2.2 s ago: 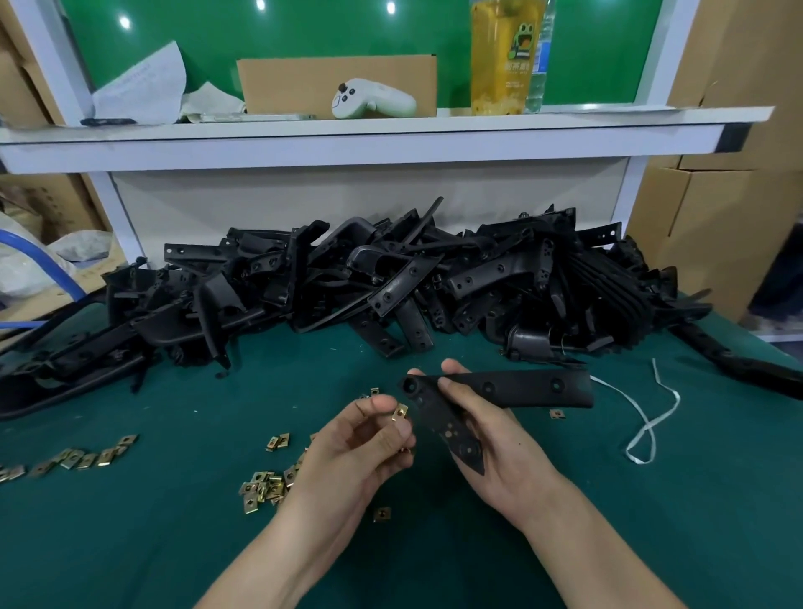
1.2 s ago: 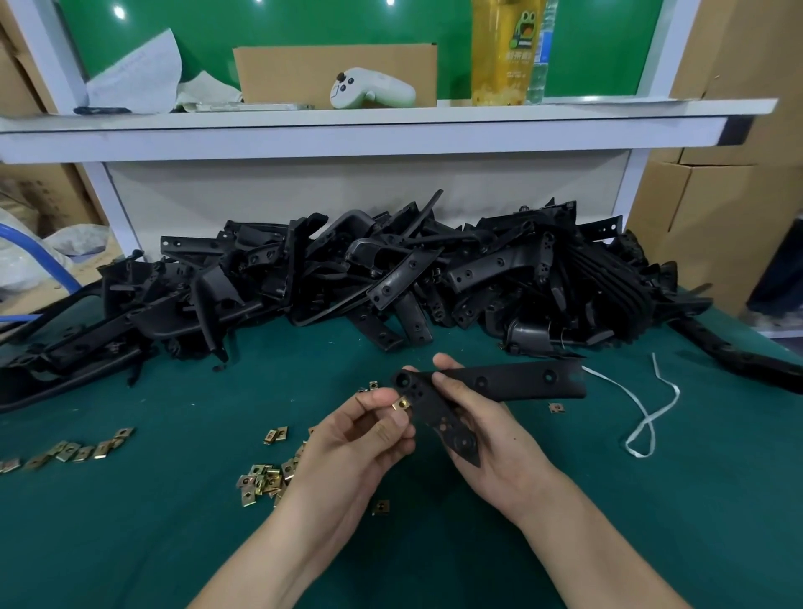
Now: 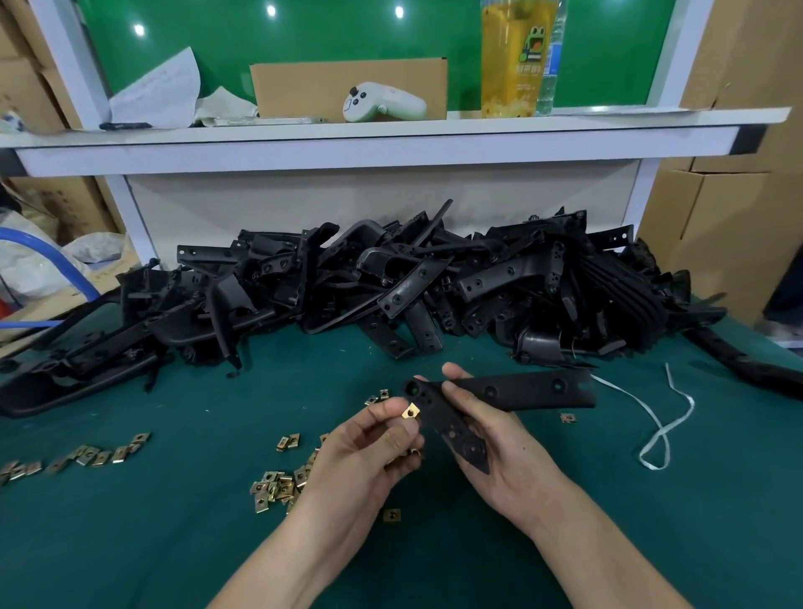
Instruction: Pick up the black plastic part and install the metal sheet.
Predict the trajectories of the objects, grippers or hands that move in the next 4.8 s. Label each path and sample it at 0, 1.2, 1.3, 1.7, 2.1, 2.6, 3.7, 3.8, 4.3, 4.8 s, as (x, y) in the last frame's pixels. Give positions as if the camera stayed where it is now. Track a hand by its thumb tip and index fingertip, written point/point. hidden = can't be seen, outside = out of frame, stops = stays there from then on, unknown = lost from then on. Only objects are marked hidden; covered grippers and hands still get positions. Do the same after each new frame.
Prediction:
black curved plastic bracket: (493, 392) (488, 397) (488, 396) (486, 398) (476, 400) (522, 390) (495, 391) (491, 392) (467, 410) (464, 413)
small brass metal clip: (412, 412) (409, 415) (414, 414) (411, 413) (407, 414) (457, 378) (427, 415) (419, 429) hidden hidden
small brass metal clip: hidden hidden hidden hidden hidden hidden (389, 401) (387, 398) (404, 407) (397, 413)
left hand: (414, 426)/(417, 406) (399, 424)/(392, 404) (402, 424)/(401, 402) (403, 422)/(406, 400) (402, 423)/(404, 418) (415, 484)/(398, 412) (382, 405)/(391, 390) (383, 406)/(391, 395) (402, 420)/(404, 410) (398, 421)/(402, 406)
right hand: (443, 385)/(433, 364) (437, 393)/(424, 369) (440, 390)/(424, 368) (438, 391)/(421, 365) (428, 392)/(414, 367) (481, 372)/(470, 348) (445, 387)/(433, 364) (436, 393)/(423, 371) (408, 401)/(397, 397) (403, 412)/(393, 406)

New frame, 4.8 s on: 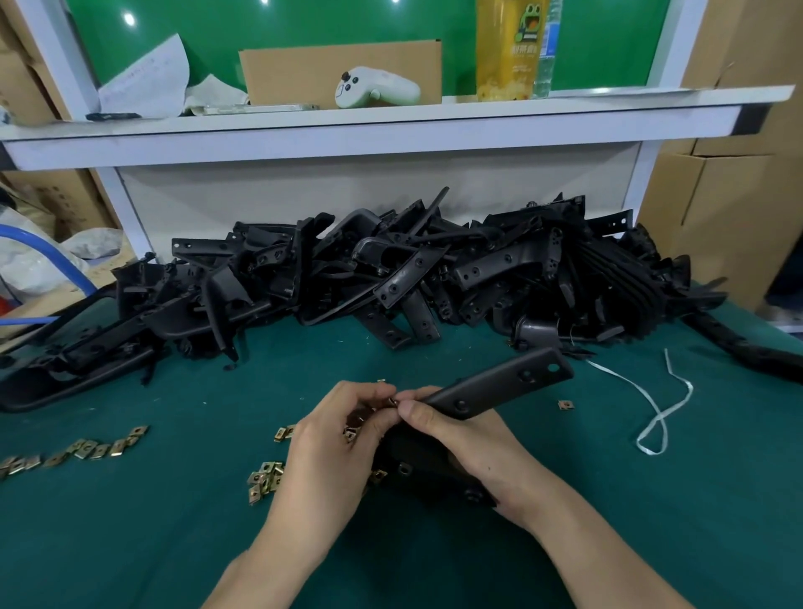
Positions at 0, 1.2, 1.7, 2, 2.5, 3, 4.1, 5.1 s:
black curved plastic bracket: (459, 401) (498, 383) (500, 382) (500, 382) (505, 384) (504, 389) (501, 392) (650, 386)
small brass metal clip: hidden (435, 404) (434, 404) (435, 405) (434, 395) (431, 392) (426, 394) (578, 331)
small brass metal clip: (393, 402) (363, 383) (369, 385) (360, 381) (437, 433) (447, 436) hidden (553, 380)
left hand: (393, 410)/(397, 395) (353, 389)/(369, 375) (358, 391)/(377, 381) (356, 386)/(372, 388) (428, 429)/(435, 432) (445, 447)/(458, 434) (452, 428)/(451, 454) (585, 397)/(559, 393)
right hand: (399, 401)/(389, 395) (454, 373)/(434, 356) (449, 375)/(435, 357) (449, 375)/(436, 358) (457, 367)/(444, 349) (454, 366)/(448, 346) (452, 357)/(441, 345) (610, 338)/(529, 334)

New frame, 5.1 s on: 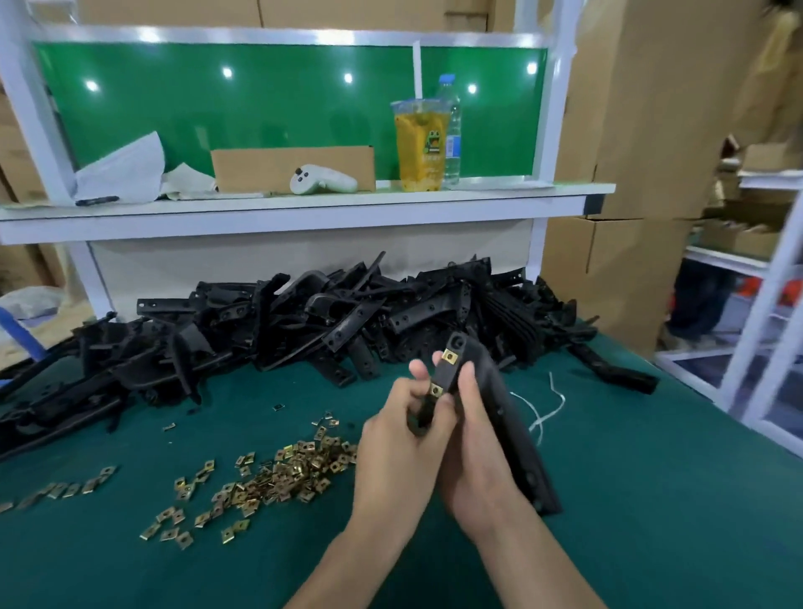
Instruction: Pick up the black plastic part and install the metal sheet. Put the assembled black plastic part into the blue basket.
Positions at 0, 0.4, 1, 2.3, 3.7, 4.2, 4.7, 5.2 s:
black curved plastic bracket: (492, 389) outside hidden hidden hidden hidden hidden hidden
black curved plastic bracket: (350, 326) (350, 326) (350, 326) (352, 319) (389, 423) (388, 432) stops
small brass metal clip: (449, 357) outside hidden hidden hidden hidden hidden hidden
small brass metal clip: (435, 390) outside hidden hidden hidden hidden hidden hidden
small brass metal clip: hidden hidden hidden hidden (318, 410) (288, 398) (282, 404) (281, 406)
left hand: (450, 398)/(440, 399) outside (537, 449)/(529, 437) (328, 432)/(323, 432) (305, 416)/(319, 399) (284, 405)/(304, 395) (282, 407)/(305, 397) (285, 410)/(300, 402)
right hand: (469, 360)/(422, 362) outside (599, 390)/(594, 366) (334, 326)/(345, 328) (394, 430)/(387, 404) (386, 438)/(383, 424) (382, 445)/(382, 426) (367, 458)/(378, 427)

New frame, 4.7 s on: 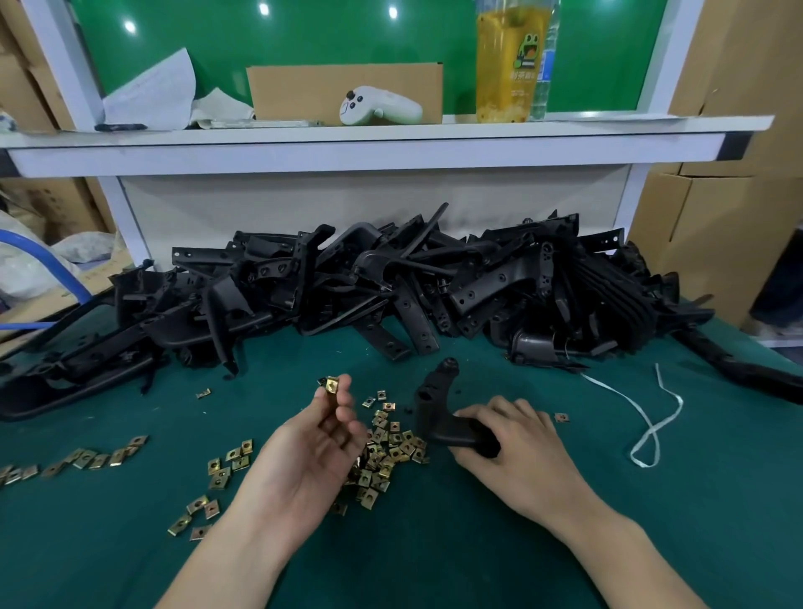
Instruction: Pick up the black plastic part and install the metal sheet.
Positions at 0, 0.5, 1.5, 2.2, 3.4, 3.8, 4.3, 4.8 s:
black curved plastic bracket: (462, 431) (462, 437) (454, 447) (456, 453) (453, 435) (451, 439) (463, 431) (461, 436)
small brass metal clip: (331, 385) (330, 388) (398, 419) (403, 421) (410, 419) (412, 424) (428, 411) (424, 415)
left hand: (332, 389)/(358, 378) (335, 392)/(352, 383) (388, 417)/(408, 405) (388, 420)/(408, 409) (423, 435)/(407, 415) (424, 441)/(408, 424) (402, 470)/(371, 399) (382, 437)/(389, 422)
right hand: (453, 444)/(446, 415) (438, 464)/(442, 417) (433, 473)/(430, 419) (436, 476)/(427, 422) (431, 458)/(434, 408) (426, 457)/(432, 411) (426, 440)/(447, 417) (421, 447)/(441, 418)

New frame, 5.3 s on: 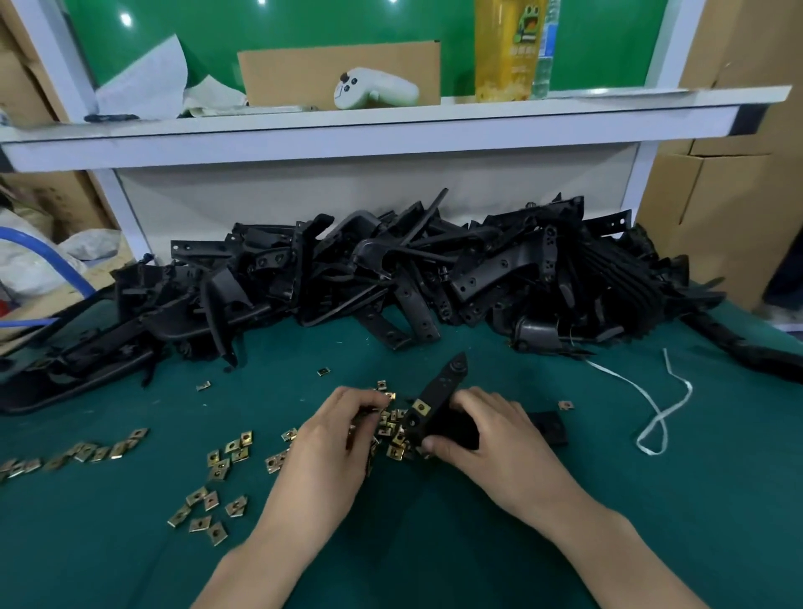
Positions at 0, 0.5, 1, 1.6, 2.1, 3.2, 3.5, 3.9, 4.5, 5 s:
black curved plastic bracket: (454, 423) (453, 424) (454, 422) (461, 430) (466, 421) (454, 432) (455, 433) (445, 438) (437, 447) (437, 450)
small brass metal clip: (422, 407) (420, 407) (423, 401) (440, 394) (452, 389) (433, 409) (434, 415) (419, 429) (408, 440) (407, 443)
small brass metal clip: (389, 397) (387, 398) (378, 388) (406, 411) (381, 394) (380, 388) (380, 389) (398, 396) stops
left hand: (376, 418)/(389, 405) (380, 404)/(385, 403) (363, 389)/(380, 393) (396, 413)/(408, 416) (363, 396)/(385, 386) (377, 405)/(390, 377) (371, 400)/(383, 373) (389, 405)/(405, 383) stops
right hand: (421, 438)/(439, 406) (420, 439)/(438, 411) (416, 443)/(441, 414) (425, 423)/(424, 425) (432, 416)/(453, 427) (409, 465)/(429, 408) (407, 458)/(431, 405) (395, 470)/(428, 415) (384, 486)/(411, 420) (385, 488)/(409, 417)

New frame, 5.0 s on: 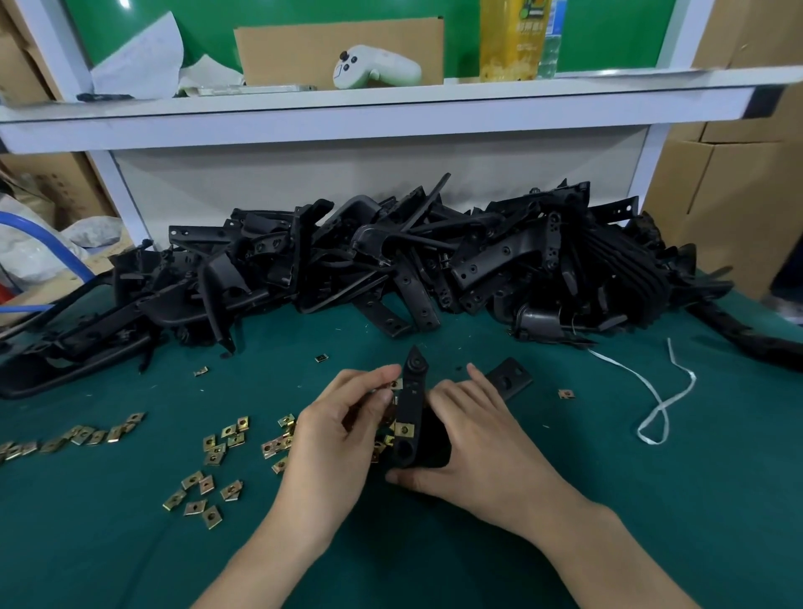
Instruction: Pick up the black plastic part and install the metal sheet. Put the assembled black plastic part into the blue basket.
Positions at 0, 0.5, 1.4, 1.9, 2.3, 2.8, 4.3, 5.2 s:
black curved plastic bracket: (434, 437) (430, 434) (421, 419) (436, 400) (474, 403) (510, 410) hidden hidden
small brass metal clip: (404, 429) (400, 427) (386, 417) (403, 400) (426, 387) hidden outside hidden
small brass metal clip: (397, 383) (395, 380) (395, 375) (421, 358) (470, 358) hidden hidden hidden
left hand: (385, 392)/(405, 371) (385, 387)/(386, 358) (410, 397)/(398, 375) (429, 407)/(408, 367) (445, 416)/(434, 375) (467, 447)/(469, 443) unknown
right hand: (381, 474)/(406, 404) (380, 470)/(409, 402) (394, 437)/(413, 382) (413, 423)/(435, 380) (440, 408)/(454, 391) (548, 406)/(520, 384) unknown

